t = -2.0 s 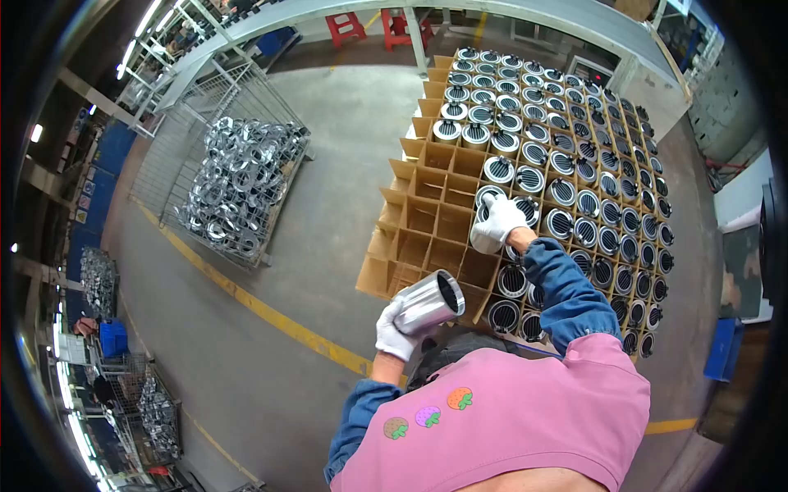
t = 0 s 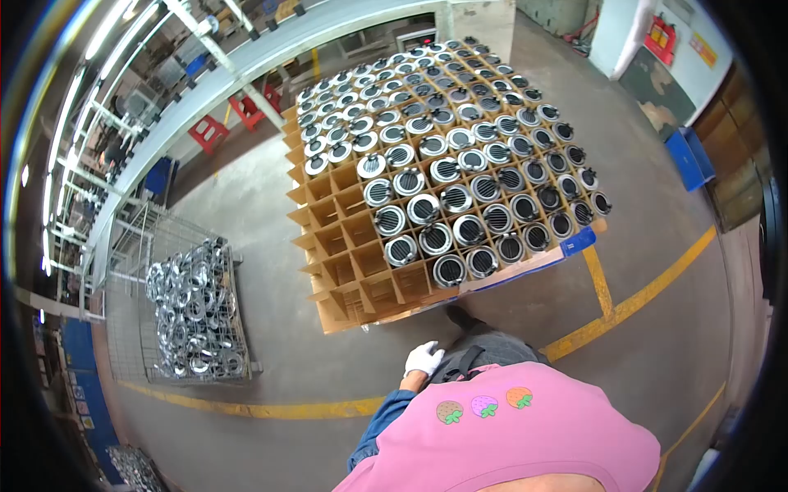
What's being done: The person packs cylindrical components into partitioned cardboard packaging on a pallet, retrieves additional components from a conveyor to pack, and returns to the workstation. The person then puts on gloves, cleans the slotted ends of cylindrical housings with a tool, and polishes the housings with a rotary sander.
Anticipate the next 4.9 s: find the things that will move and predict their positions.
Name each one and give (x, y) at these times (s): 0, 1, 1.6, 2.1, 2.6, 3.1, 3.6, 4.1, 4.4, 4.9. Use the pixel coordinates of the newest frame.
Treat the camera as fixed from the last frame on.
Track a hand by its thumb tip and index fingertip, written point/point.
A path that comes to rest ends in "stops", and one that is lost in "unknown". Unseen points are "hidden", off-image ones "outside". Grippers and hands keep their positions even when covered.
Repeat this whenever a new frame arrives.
left hand: (443, 351)/(436, 342) (652, 286)/(646, 276) (665, 196)/(658, 190) (649, 150)/(644, 152) (610, 128)/(613, 134) (603, 59)/(602, 64) (573, 35)/(573, 40) (548, 36)/(545, 38) (515, 2)/(515, 5) outside
right hand: (540, 379)/(540, 377) (607, 379)/(604, 381) (680, 287)/(677, 288) (675, 252)/(675, 256) (666, 104)/(666, 104) (653, 128)/(655, 129) (615, 53)/(616, 53) (583, 36)/(582, 38) (571, 35)/(572, 37) (532, 2)/(534, 2)

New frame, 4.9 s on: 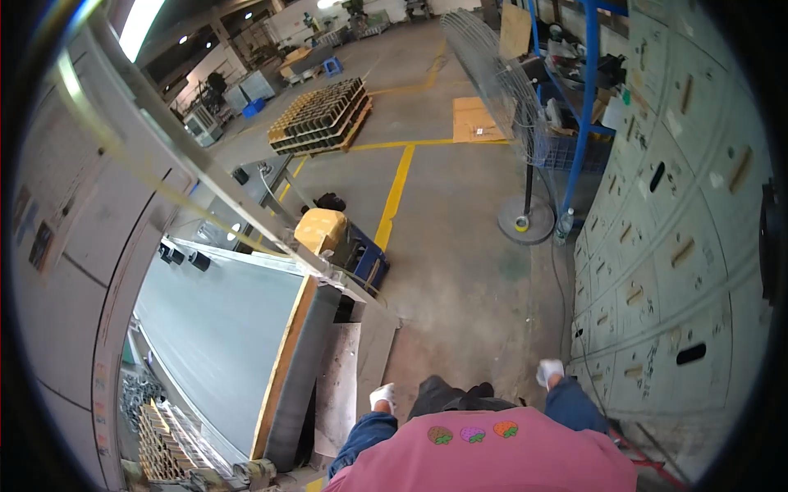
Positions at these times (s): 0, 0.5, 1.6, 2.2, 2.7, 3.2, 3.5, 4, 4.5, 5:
silver cylindrical housing: hidden hidden (213, 224) (213, 224) (213, 224) (212, 225) (216, 232) (234, 216) (237, 214) (253, 194)
left hand: (393, 383)/(393, 388) (395, 315)/(396, 327) (364, 216)/(365, 219) (301, 221)/(305, 218) (335, 251)/(335, 245) (320, 225)/(321, 227) (292, 214)/(294, 220) (226, 193)/(218, 206) (227, 193)/(222, 203) (239, 180)/(238, 174)
right hand: (535, 374)/(540, 377) (517, 318)/(517, 319) (397, 139)/(397, 141) (328, 147)/(330, 150) (262, 172)/(263, 175) (210, 209)/(205, 210) (211, 219)/(203, 221) (214, 204)/(218, 209) (199, 227)/(193, 230) (204, 224)/(204, 229)

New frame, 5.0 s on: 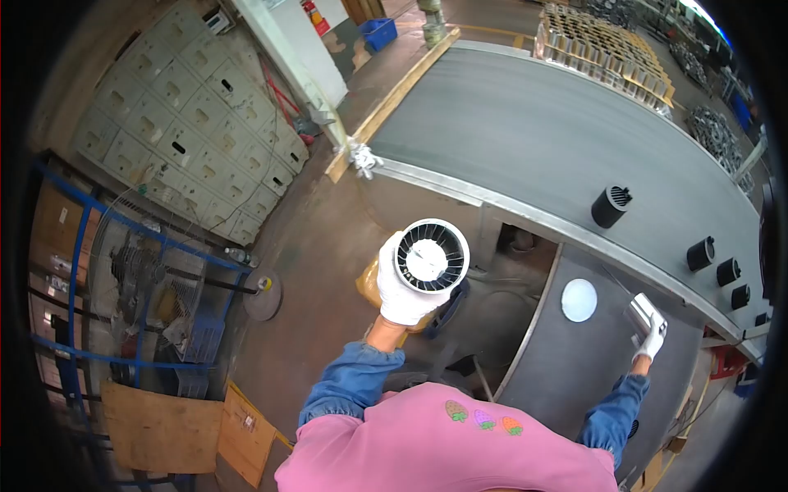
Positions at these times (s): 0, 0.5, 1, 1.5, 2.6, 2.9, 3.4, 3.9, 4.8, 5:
silver cylindrical housing: (428, 258) (338, 269) (255, 285) (226, 291) (208, 206) (212, 173) (219, 137) (248, 111) (302, 69) (317, 49)
silver cylindrical housing: (643, 315) (518, 325) (358, 292) (311, 276) (283, 171) (283, 148) (290, 118) (316, 88) (364, 51) (378, 38)
left hand: (453, 279)/(407, 235) (333, 292)/(282, 255) (242, 299)/(203, 281) (226, 297)/(192, 282) (217, 202)/(190, 192) (220, 169)/(199, 162) (225, 134)/(206, 125) (254, 104)/(238, 99) (298, 58)/(301, 61) (310, 38)/(316, 41)
right hand: (654, 315)/(659, 316) (523, 337)/(510, 319) (332, 287)/(316, 280) (290, 255)/(267, 257) (267, 147)/(256, 151) (266, 127)/(259, 130) (270, 100)/(269, 101) (299, 72)/(296, 73) (360, 33)/(352, 32) (372, 23)/(365, 22)

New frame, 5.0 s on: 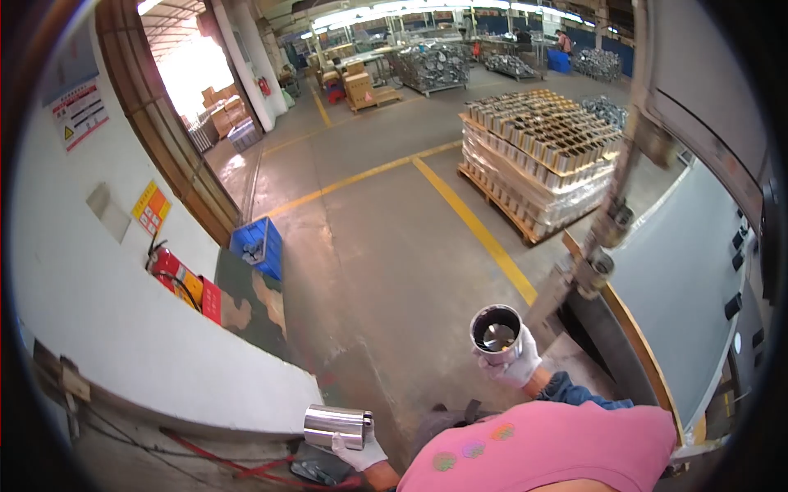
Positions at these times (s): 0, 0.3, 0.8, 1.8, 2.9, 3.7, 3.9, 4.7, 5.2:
silver cylindrical housing: (337, 427) (341, 326) (353, 207) (360, 127) (373, 85) (403, 72) (414, 71) (474, 66) (517, 77)
silver cylindrical housing: (497, 335) (493, 277) (462, 174) (415, 115) (416, 79) (437, 66) (445, 65) (475, 72) (498, 74)
left hand: (330, 438)/(330, 421) (331, 333)/(337, 322) (341, 210)/(349, 210) (350, 128)/(356, 130) (364, 85)/(371, 87) (396, 72)/(401, 73) (408, 70)/(413, 71) (471, 63)/(475, 66) (513, 78)/(520, 77)
right hand: (513, 321)/(487, 328) (513, 275)/(488, 277) (479, 183)/(461, 181) (427, 119)/(417, 122) (425, 83)/(420, 84) (444, 69)/(439, 71) (452, 69)/(448, 70) (474, 75)/(477, 76) (496, 76)/(499, 78)

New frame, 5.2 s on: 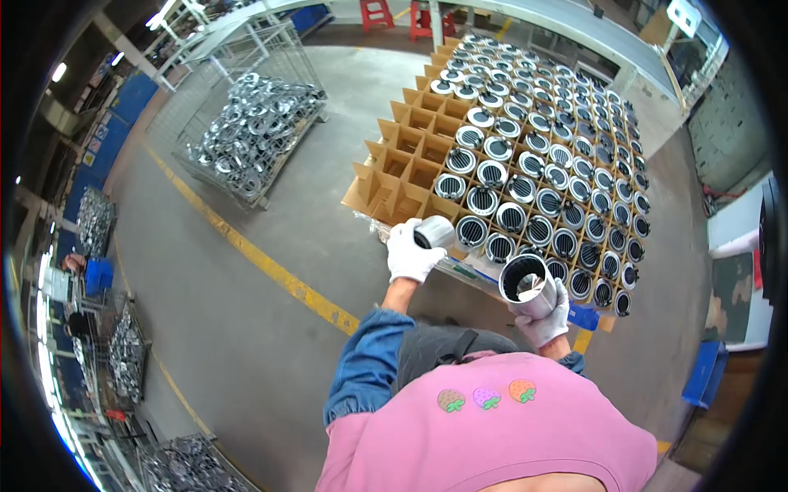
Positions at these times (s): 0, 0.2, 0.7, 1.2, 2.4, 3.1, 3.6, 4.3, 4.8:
silver cylindrical housing: (432, 234) (442, 223) (431, 211) (434, 208) hidden hidden hidden hidden hidden
silver cylindrical housing: (528, 287) (540, 287) (523, 251) (507, 234) (444, 98) (454, 99) hidden hidden hidden
left hand: (441, 254)/(418, 225) (445, 241)/(441, 212) (429, 222)/(434, 198) (436, 220)/(445, 208) (441, 218)/(452, 208) (437, 226)/(453, 209) unknown
right hand: (559, 280)/(534, 277) (569, 288)/(547, 280) (553, 260)/(535, 252) (538, 239)/(524, 235) (441, 111)/(449, 95) (564, 271)/(571, 270) unknown

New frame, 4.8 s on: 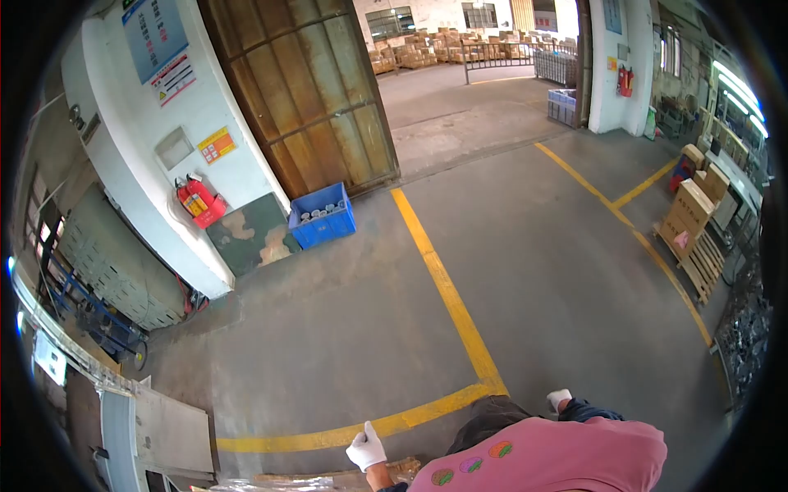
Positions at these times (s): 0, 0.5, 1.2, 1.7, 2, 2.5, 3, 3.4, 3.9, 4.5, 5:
left hand: (365, 424)/(370, 444) (346, 335)/(345, 335) (298, 281)/(301, 278) (248, 259)/(258, 261) (229, 260)/(240, 265) (206, 252)/(214, 253) (168, 271)/(173, 271) (137, 291)/(140, 290) (126, 305)/(128, 304) (77, 289)/(72, 293) (69, 288)/(65, 285)
right hand: (548, 408)/(547, 405) (460, 323)/(467, 329) (295, 277)/(306, 287) (254, 264)/(264, 274) (230, 264)/(237, 275) (210, 265)/(218, 270) (178, 279)/(185, 283) (153, 297)/(156, 300) (135, 312)/(137, 315) (122, 304)/(123, 306) (120, 303)/(123, 304)

